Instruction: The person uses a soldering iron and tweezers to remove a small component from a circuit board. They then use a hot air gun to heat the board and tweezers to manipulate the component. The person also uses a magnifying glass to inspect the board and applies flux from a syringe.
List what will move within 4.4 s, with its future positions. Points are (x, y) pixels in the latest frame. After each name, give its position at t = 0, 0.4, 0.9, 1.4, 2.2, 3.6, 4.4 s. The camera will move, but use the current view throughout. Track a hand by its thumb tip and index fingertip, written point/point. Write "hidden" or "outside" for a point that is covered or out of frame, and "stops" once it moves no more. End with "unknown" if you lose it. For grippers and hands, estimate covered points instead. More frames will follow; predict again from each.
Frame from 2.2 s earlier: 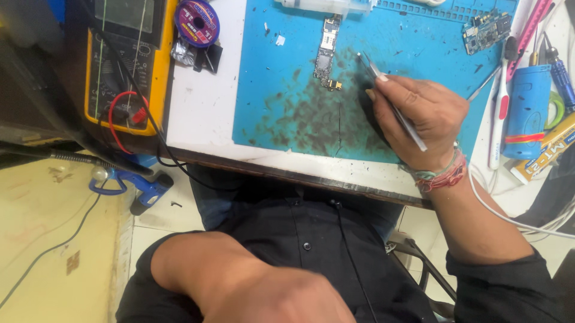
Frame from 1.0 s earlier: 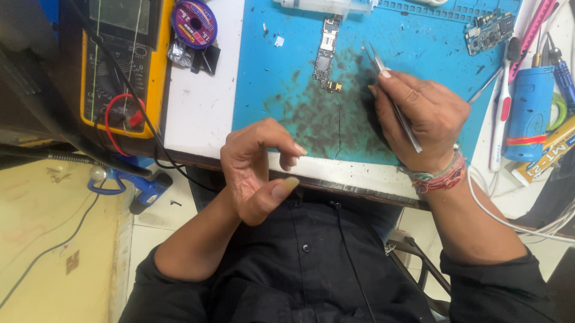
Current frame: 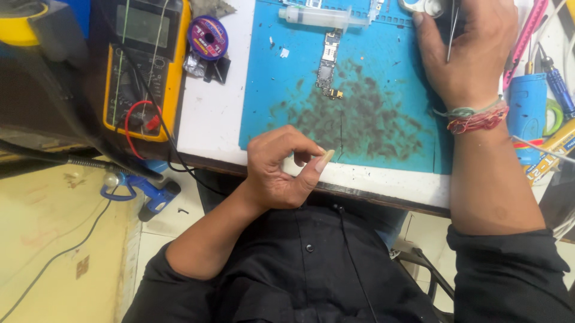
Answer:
metal tweezers: (454, 18) (448, 36) (426, 37) (412, 40) (409, 42) (447, 27) (436, 50)
white folding magnifying loupe: (424, 5) (407, 30) (390, 43) (377, 50) (372, 50) (408, 24) (407, 22)
left hand: (322, 158)/(317, 153) (327, 124)/(323, 111) (334, 68)/(336, 42) (337, 60)/(350, 32) (332, 67)/(348, 33) (325, 53)/(347, 17) (302, 124)/(305, 100)
right hand: (433, 29)/(449, 6) (416, 50)/(434, 22) (389, 55)/(412, 32) (377, 62)/(397, 32) (369, 67)/(391, 33) (412, 40)/(434, 15) (413, 47)/(411, 41)

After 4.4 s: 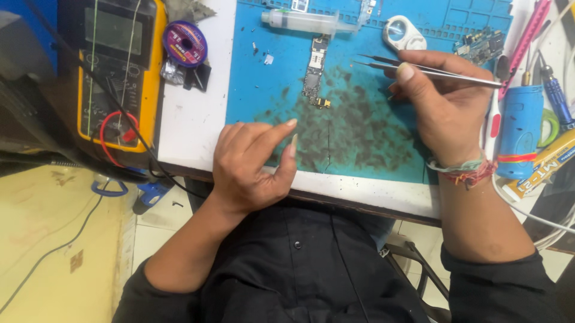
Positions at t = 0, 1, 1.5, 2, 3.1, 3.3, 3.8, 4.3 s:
metal tweezers: (429, 72) (424, 69) (423, 71) (423, 75) (383, 109) stops
left hand: (288, 146)/(290, 124) (293, 147)/(295, 127) (292, 147)/(296, 128) (295, 146)/(296, 122) (309, 114)/(299, 80) stops
right hand: (406, 69)/(404, 59) (406, 60)/(401, 63) (405, 62)/(400, 63) (402, 68)/(398, 68) (352, 109)/(357, 100) stops

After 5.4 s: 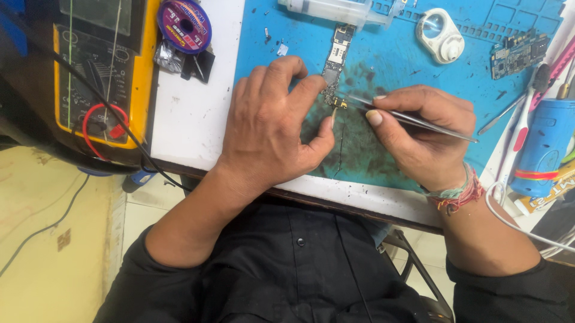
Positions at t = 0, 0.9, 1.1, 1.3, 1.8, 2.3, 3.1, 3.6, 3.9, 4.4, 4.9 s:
metal tweezers: (407, 118) (408, 119) (406, 119) (412, 116) (474, 57) (487, 64) (392, 116) (390, 109) (372, 115) (375, 110) (376, 111)
white folding magnifying loupe: (440, 37) (440, 37) (440, 37) (440, 37) (439, 36) (453, 38) (349, 135) (307, 108) (312, 107) stops
left hand: (326, 120)/(318, 83) (325, 120)/(317, 82) (325, 120)/(317, 81) (325, 120)/(316, 81) (325, 123)/(318, 88) (324, 128)/(318, 112) (327, 149)/(350, 126) (314, 129)/(302, 93) (312, 126)/(306, 90) stops
right hand: (374, 113)/(381, 106) (373, 114)/(381, 104) (372, 114)/(380, 105) (384, 108)/(387, 100) (447, 70)/(476, 28) (453, 61)/(482, 48) (363, 129)/(376, 118) (367, 119)/(374, 107) (356, 126)/(357, 116) (359, 125)/(362, 114) (361, 125)/(364, 114)

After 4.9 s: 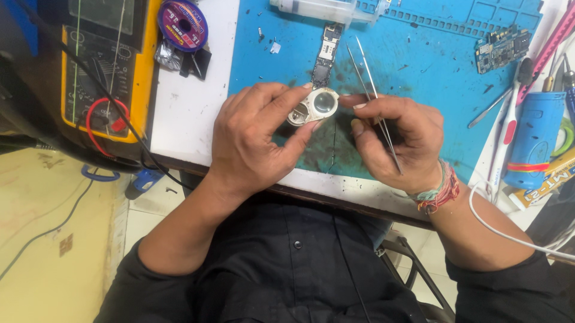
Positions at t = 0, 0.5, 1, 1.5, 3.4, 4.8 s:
metal tweezers: (376, 106) (376, 105) (376, 105) (405, 96) (396, 118) (398, 109)
white folding magnifying loupe: (314, 107) (313, 106) (313, 106) (315, 104) (315, 104) (285, 85)
left hand: (316, 123)/(308, 88) (316, 123)/(308, 87) (316, 123)/(308, 87) (316, 121)/(309, 84) (316, 121)/(310, 84) (291, 102)/(273, 64)
right hand: (361, 121)/(363, 109) (359, 123)/(362, 108) (357, 124)/(363, 108) (394, 99)/(405, 74) (358, 109)/(365, 95) (365, 101)/(371, 86)

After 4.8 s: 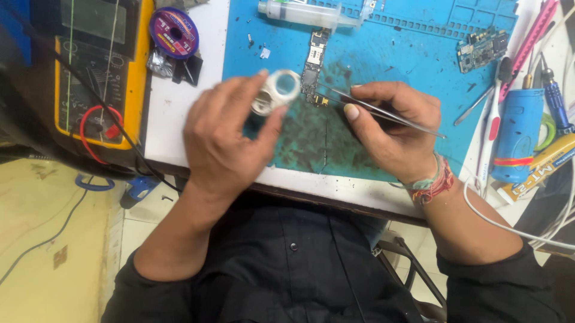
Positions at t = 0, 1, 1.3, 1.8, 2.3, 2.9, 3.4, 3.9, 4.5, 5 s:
white folding magnifying loupe: (276, 92) (239, 78) stops
left hand: (282, 108)/(263, 73) (310, 122)/(299, 107) stops
right hand: (353, 106)/(358, 91) (348, 107)/(351, 100) stops

